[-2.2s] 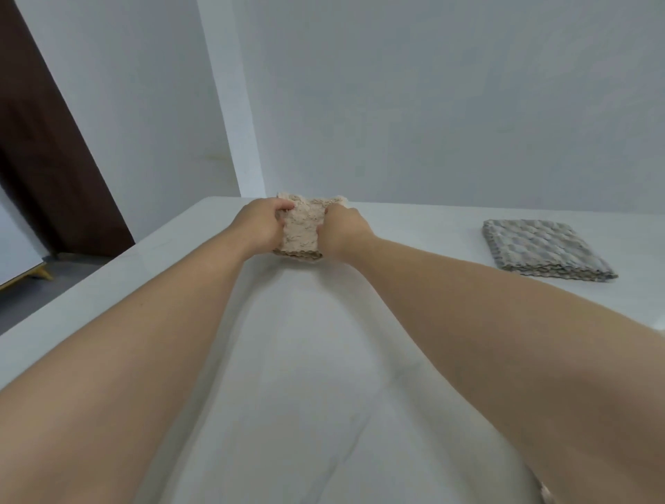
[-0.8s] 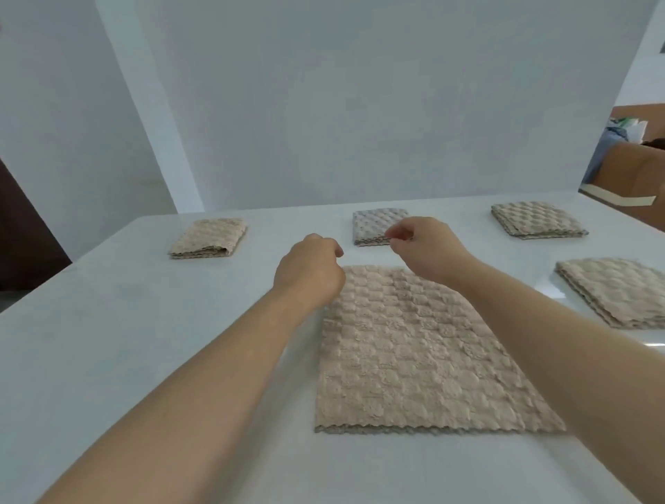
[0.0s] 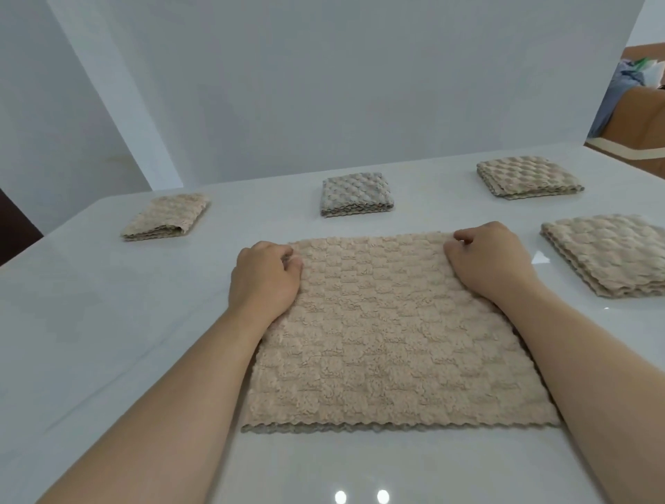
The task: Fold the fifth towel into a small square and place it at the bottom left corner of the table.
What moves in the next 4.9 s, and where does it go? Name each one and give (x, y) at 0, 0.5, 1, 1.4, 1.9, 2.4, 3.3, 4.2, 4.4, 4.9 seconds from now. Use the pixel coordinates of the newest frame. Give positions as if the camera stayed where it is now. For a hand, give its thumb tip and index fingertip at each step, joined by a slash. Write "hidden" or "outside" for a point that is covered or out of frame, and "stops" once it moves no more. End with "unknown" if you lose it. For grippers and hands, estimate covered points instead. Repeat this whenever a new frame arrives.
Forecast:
beige textured towel: (387, 324) (387, 324) (387, 323) (387, 326) (388, 328) (390, 342) (389, 335) (393, 347) (388, 317) (372, 280)
left hand: (295, 254)/(290, 248) (297, 258)/(292, 241) (290, 263)/(301, 228) (291, 252)/(296, 266) (328, 250)/(290, 288) (334, 299)/(317, 297) (347, 290)/(309, 298) (344, 322)/(356, 317) (335, 307)/(346, 284) (334, 275)/(311, 259)
right hand: (454, 239)/(455, 243) (443, 228)/(441, 227) (448, 226)/(464, 252) (440, 225)/(460, 254) (443, 217)/(453, 250) (443, 248)/(461, 270) (422, 235)/(441, 261) (419, 311)/(478, 305) (415, 271)/(437, 288) (407, 243)/(427, 245)

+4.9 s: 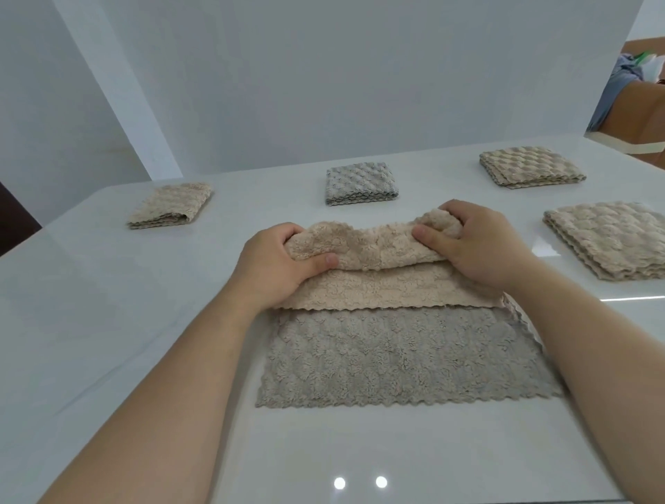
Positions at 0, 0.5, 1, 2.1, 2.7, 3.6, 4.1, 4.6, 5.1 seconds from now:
beige textured towel: (379, 265) (379, 259) (381, 251) (382, 260) stops
left hand: (343, 258)/(319, 244) (312, 235)/(315, 234) (297, 227)/(294, 221) (299, 243)/(298, 233) (292, 258)/(297, 241) (290, 280)/(303, 275) (304, 253)/(316, 240) (377, 254)/(366, 229) (340, 248)/(313, 233)
right hand: (415, 227)/(433, 230) (427, 216)/(445, 229) (464, 201)/(466, 200) (478, 222)/(458, 219) (482, 232)/(461, 231) (470, 271)/(459, 269) (465, 245)/(461, 247) (384, 254)/(389, 226) (422, 240)/(451, 223)

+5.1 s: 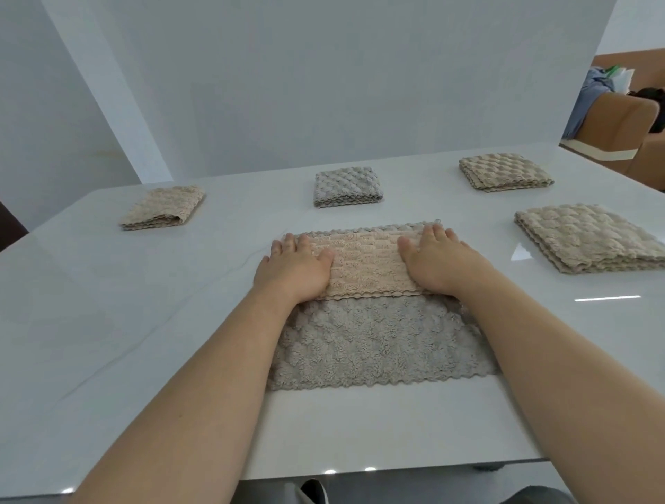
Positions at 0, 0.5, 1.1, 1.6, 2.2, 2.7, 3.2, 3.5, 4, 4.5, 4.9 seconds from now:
beige textured towel: (366, 264) (359, 264) (363, 253) (342, 232) (351, 249) (338, 227) (329, 234) (333, 233) (344, 232) (335, 236) (334, 239)
left hand: (327, 247)/(302, 233) (292, 241)/(291, 244) (275, 213)/(265, 207) (301, 181)/(314, 171) (361, 201)/(347, 181) (314, 174)/(315, 167) (289, 173)/(294, 170) (291, 180)/(296, 178) (313, 183)/(332, 206) (292, 182)/(297, 210) (296, 190)/(295, 217)
right hand: (404, 238)/(431, 223) (422, 233)/(422, 235) (434, 204)/(425, 193) (396, 203)/(369, 189) (360, 207)/(358, 190) (369, 195)/(381, 201) (368, 184)/(381, 208) (370, 184)/(392, 201) (371, 183)/(387, 160) (364, 186)/(369, 219) (369, 191)/(381, 216)

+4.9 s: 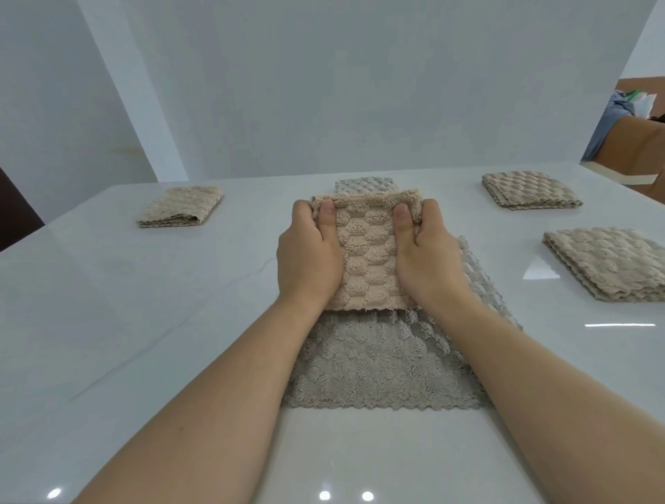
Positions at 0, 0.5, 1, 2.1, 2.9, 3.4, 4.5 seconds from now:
beige textured towel: (367, 250) (374, 253) (339, 242) (355, 246) (371, 257) (300, 243) (97, 307)
left hand: (325, 197)/(321, 225) (335, 210)/(334, 228) (296, 227)/(302, 242) (302, 216)/(299, 227) (326, 207)/(314, 206) (258, 206)/(256, 223) (61, 277)/(79, 255)
right hand: (401, 203)/(411, 229) (407, 202)/(414, 226) (385, 255)/(384, 206) (419, 258)/(408, 210) (409, 220)/(409, 252) (340, 213)/(345, 222) (111, 304)/(124, 259)

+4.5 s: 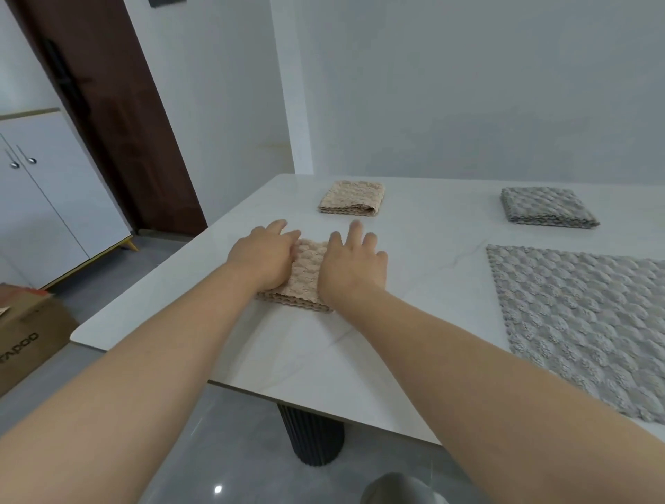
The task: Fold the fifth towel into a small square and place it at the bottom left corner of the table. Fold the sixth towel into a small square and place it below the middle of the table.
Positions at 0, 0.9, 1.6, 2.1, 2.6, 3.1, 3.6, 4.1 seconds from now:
gray textured towel: (592, 317) (592, 317) (610, 339) (638, 325) (629, 303) (635, 291) (651, 299) (649, 298)
left hand: (293, 245)/(299, 229) (496, 256)/(498, 233) (524, 256)/(510, 255) (540, 245)/(527, 252) (531, 255)/(541, 237) (521, 257)/(545, 248) (535, 274)/(556, 269) (561, 306)/(574, 299)
right hand: (335, 273)/(343, 237) (599, 238)/(578, 242) outside outside outside outside outside outside

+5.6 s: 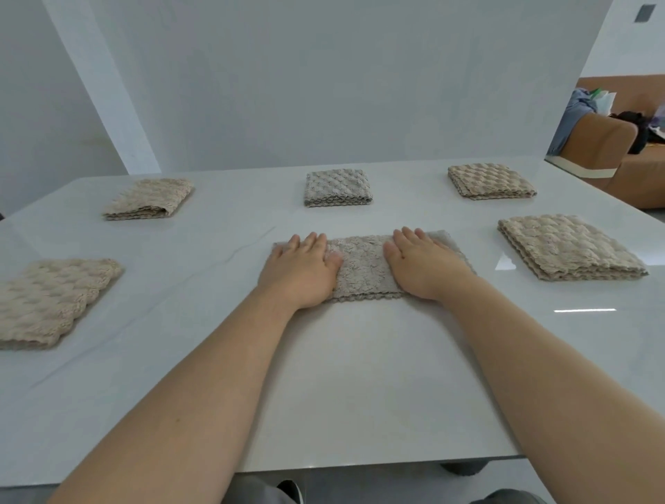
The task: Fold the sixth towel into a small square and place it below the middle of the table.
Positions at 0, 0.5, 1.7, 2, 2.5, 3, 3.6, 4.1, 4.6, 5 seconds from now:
gray textured towel: (365, 267) (396, 264) (327, 276) (343, 266) (341, 271) (325, 280) (340, 271) (306, 266) (290, 284) (333, 279)
left hand: (335, 250)/(322, 231) (376, 256)/(347, 218) (295, 214)/(301, 244) (329, 218)/(303, 248) (306, 245)/(306, 252) (303, 250)/(305, 252) (308, 208)/(320, 190) (267, 189)/(269, 156) (234, 189)/(231, 157) (281, 213)/(268, 200)
right hand: (387, 242)/(397, 228) (452, 226)/(477, 238) (334, 284)/(324, 228) (336, 307)/(314, 271) (327, 318)/(302, 296) (341, 286)/(339, 268) (374, 248)/(389, 222) (359, 278)/(368, 257) (339, 222)/(383, 263) (383, 220)/(392, 204)

